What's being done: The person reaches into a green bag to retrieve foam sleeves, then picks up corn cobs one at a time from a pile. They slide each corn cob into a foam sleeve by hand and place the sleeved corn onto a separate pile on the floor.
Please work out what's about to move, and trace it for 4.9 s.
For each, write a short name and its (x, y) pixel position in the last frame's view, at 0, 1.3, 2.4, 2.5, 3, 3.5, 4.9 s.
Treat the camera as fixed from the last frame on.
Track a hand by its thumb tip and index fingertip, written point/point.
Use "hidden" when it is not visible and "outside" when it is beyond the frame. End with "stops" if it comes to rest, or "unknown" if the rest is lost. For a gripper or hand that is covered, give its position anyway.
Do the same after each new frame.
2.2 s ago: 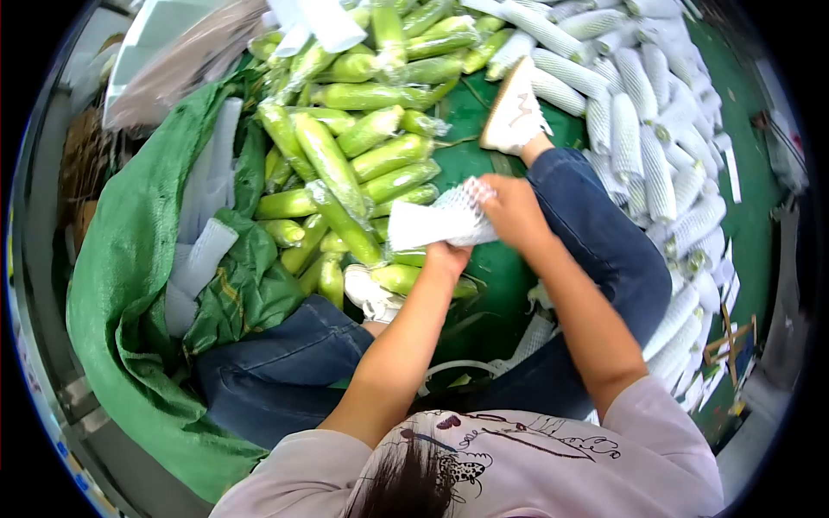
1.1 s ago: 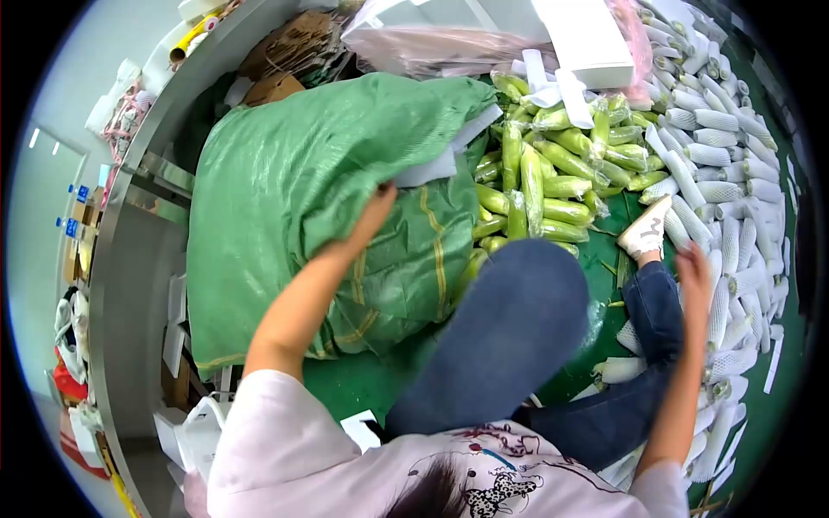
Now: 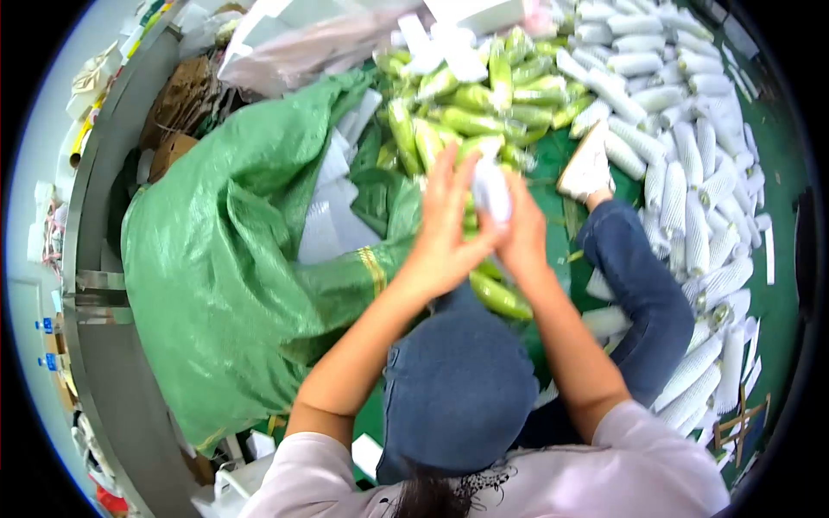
green woven bag: (246, 265) (246, 265) (246, 265) (246, 265) (257, 271) (253, 275) (194, 161)
white foam net sleeve: (491, 190) (443, 182) (570, 231) (648, 191) hidden hidden hidden
corn cob: hidden (409, 133) (579, 239) (662, 179) hidden hidden hidden
left hand: (482, 225)/(464, 175) (455, 208)/(465, 199) (555, 204)/(569, 207) (545, 209)/(544, 195) (368, 340)/(371, 326) (246, 346)/(228, 360) unknown
right hand: (480, 211)/(502, 175) (410, 146)/(394, 123) (562, 230)/(592, 194) (634, 204)/(643, 199) (455, 190)/(444, 182) (377, 294)/(377, 287) (435, 221)/(423, 217)

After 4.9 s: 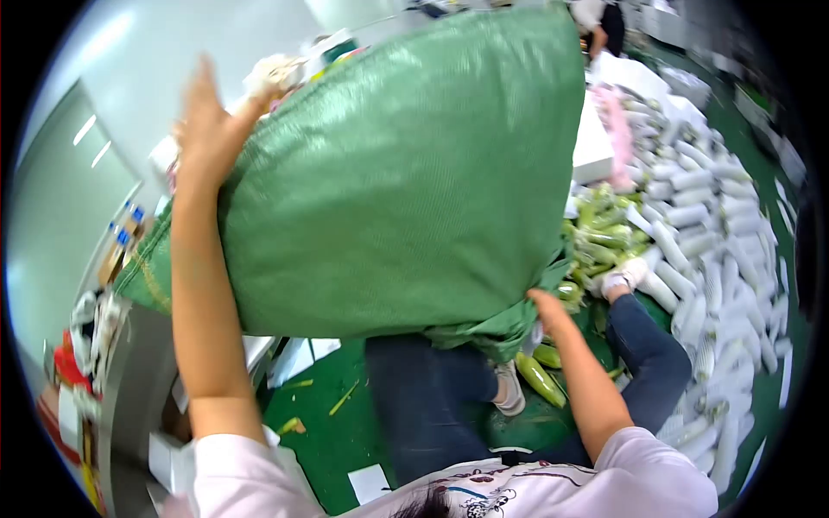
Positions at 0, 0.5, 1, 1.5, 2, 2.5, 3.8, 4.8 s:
green woven bag: (389, 194) (480, 213) (432, 139) (427, 193) (323, 147) (404, 182) (399, 202) (408, 235)
left hand: (283, 123)/(253, 92) (249, 196)/(242, 215) (136, 18)/(146, 13) (300, 92)/(299, 70) outside (410, 233)/(399, 187) (396, 206)/(384, 216) (431, 446)/(423, 436)
right hand: (526, 291)/(518, 291) (694, 86)/(686, 83) unknown

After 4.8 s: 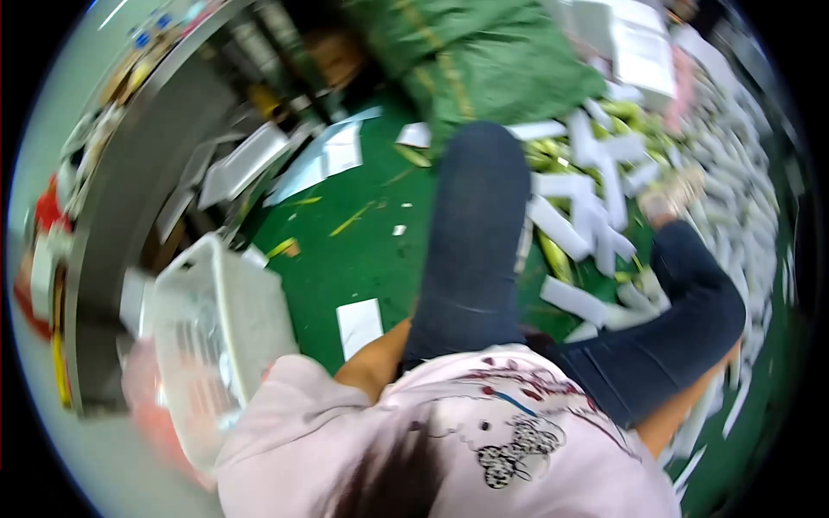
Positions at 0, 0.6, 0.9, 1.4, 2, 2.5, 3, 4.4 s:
white foam net sleeve: hidden hidden hidden (629, 238) (590, 251) (585, 270) (593, 254) (550, 212)
corn cob: hidden hidden hidden (569, 230) hidden hidden hidden (551, 213)
left hand: (444, 283)/(436, 271) (435, 40)/(441, 38) (465, 185)/(474, 186) (523, 213)/(539, 191) (587, 224)/(581, 235) (579, 262)/(565, 263) (572, 235)/(578, 220) (524, 217)/(529, 212)
right hand: (730, 305)/(733, 296) (593, 280)/(596, 278) (579, 292)/(582, 292) (617, 268)/(623, 267) (597, 224)/(586, 227) (576, 261)/(581, 262) (595, 251)/(591, 253) (553, 235)/(564, 228)

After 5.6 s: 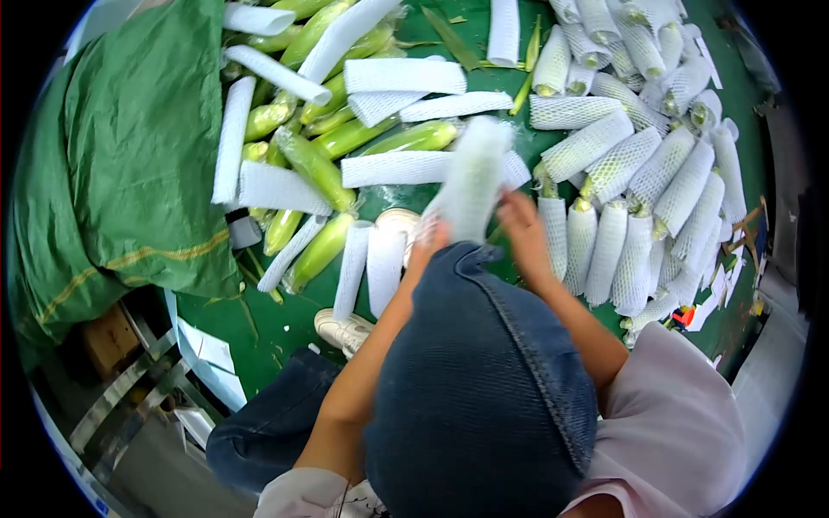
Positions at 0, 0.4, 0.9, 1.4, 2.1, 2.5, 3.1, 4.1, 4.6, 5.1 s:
white foam net sleeve: (473, 181) (506, 235) (485, 227) stops
corn cob: (474, 179) (507, 235) hidden hidden hidden hidden (462, 235) stops
white foam net sleeve: (399, 168) (390, 174) (401, 219) (380, 189) (376, 182) (483, 215) (559, 220) (493, 215) stops
corn cob: (414, 139) (414, 139) (414, 139) (414, 139) (397, 177) (482, 214) (560, 220) (493, 215) stops
white foam net sleeve: (456, 105) (456, 105) (456, 105) (456, 105) (456, 105) (456, 105) (456, 105) (379, 217) (289, 192) (401, 147)
corn cob: (315, 168) (315, 168) (315, 168) (315, 168) (315, 168) (315, 168) (315, 168) (315, 168) (296, 163) (406, 214)
left hand: (468, 244)/(480, 241) (422, 173)/(421, 156) (395, 160)/(408, 155) (354, 153)/(364, 149) (360, 164)/(385, 149) (473, 184)/(493, 188) (459, 180)/(469, 157) (311, 192)/(325, 177) (288, 208)/(305, 195) (374, 165)/(414, 157)
right hand: (500, 215)/(501, 196) (509, 248)/(532, 213) (416, 157)/(419, 152) (414, 159)/(405, 164) (428, 157)/(422, 149) (485, 259)/(516, 160) (555, 238)/(582, 208) (327, 176)/(329, 172) (308, 161)/(302, 136) (396, 125)/(416, 118)

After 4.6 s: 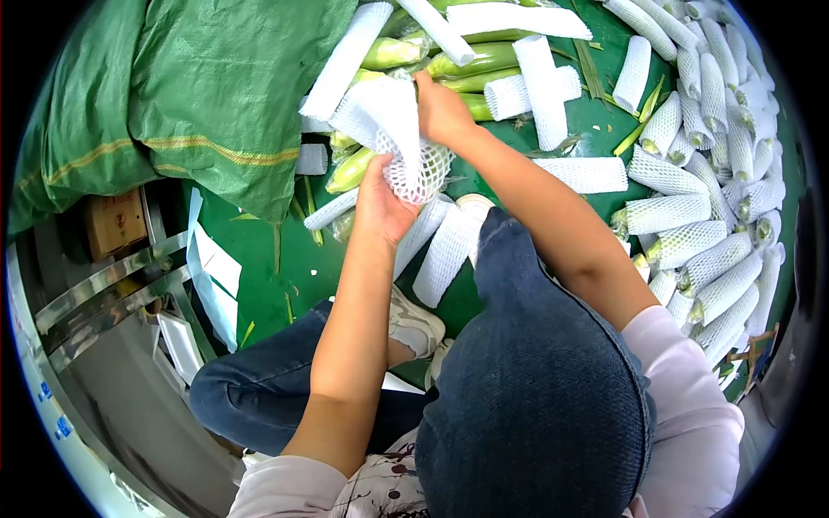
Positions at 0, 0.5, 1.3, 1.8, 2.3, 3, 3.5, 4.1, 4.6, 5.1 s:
white foam net sleeve: (399, 136) (554, 146) (564, 208) (638, 258) stops
corn cob: (408, 110) (527, 212) (564, 215) (638, 258) stops
white foam net sleeve: (443, 255) (443, 255) (443, 255) (445, 258) (455, 267) (404, 231) (396, 195) (520, 191) (608, 279) hidden
corn cob: (345, 225) (345, 225) (345, 225) (345, 225) (345, 225) (345, 225) (397, 210) (527, 194) (609, 279) hidden
white foam net sleeve: (332, 208) (332, 208) (332, 208) (332, 208) (332, 208) (332, 208) (332, 208) (332, 208) (398, 217) (475, 229)
left hand: (391, 152)/(410, 146) (506, 149)/(540, 158) (534, 225)/(541, 234) (445, 269)/(429, 255) (447, 235)/(437, 216) (357, 206)/(376, 197) (359, 210)/(361, 212) (478, 191)/(494, 188) (411, 191)/(401, 183) (469, 148)/(477, 152)
right hand: (421, 113)/(423, 86) (550, 122)/(563, 124) (592, 209)/(580, 198) (636, 270)/(657, 242) (456, 210)/(447, 202) (426, 196)/(420, 199) (426, 170)/(427, 175) (504, 214)/(537, 158) (600, 305)/(632, 275) (481, 149)/(476, 150)

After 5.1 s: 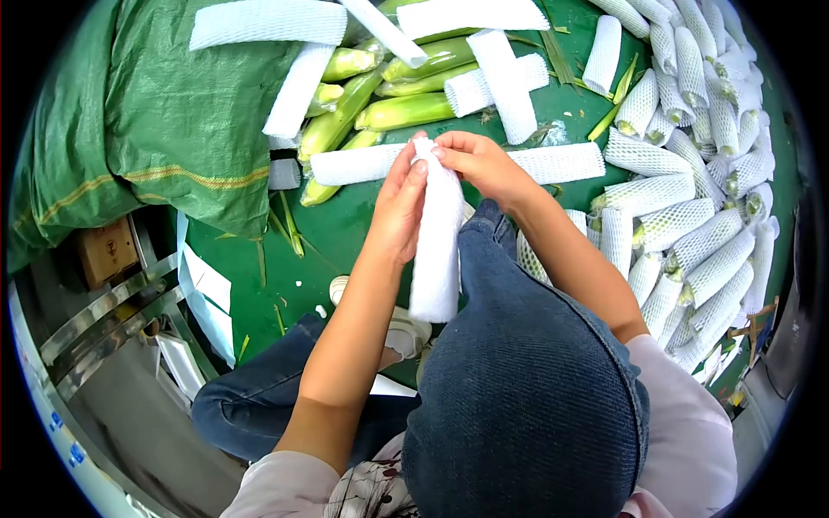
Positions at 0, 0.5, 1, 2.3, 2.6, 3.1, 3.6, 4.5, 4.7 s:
white foam net sleeve: (437, 233) (383, 117) (414, 201) (609, 255) (605, 247) (605, 247) (605, 247) hidden hidden
corn cob: (405, 111) (421, 124) (443, 143) (609, 255) (605, 247) (605, 247) (605, 247) hidden hidden
white foam net sleeve: (359, 163) (359, 163) (359, 163) (395, 208) (410, 224) (413, 228) (339, 175) (591, 201) (665, 270)
corn cob: (334, 175) (334, 175) (334, 175) (334, 175) (334, 175) (334, 175) (332, 171) (602, 198) (669, 274)
left hand: (421, 154)/(431, 156) (349, 112)/(361, 118) (382, 180)/(371, 158) (413, 200)/(409, 183) (423, 199)/(414, 186) (379, 188)/(385, 186) (315, 188)/(310, 188) (563, 209)/(561, 212) (537, 202)/(531, 195)
right hand: (436, 152)/(433, 153) (403, 108)/(409, 105) (439, 193)/(448, 157) (594, 295)/(621, 252) (501, 202)/(503, 179) (400, 146)/(393, 145) (349, 140)/(357, 135) (587, 256)/(645, 206) (645, 287)/(682, 264)

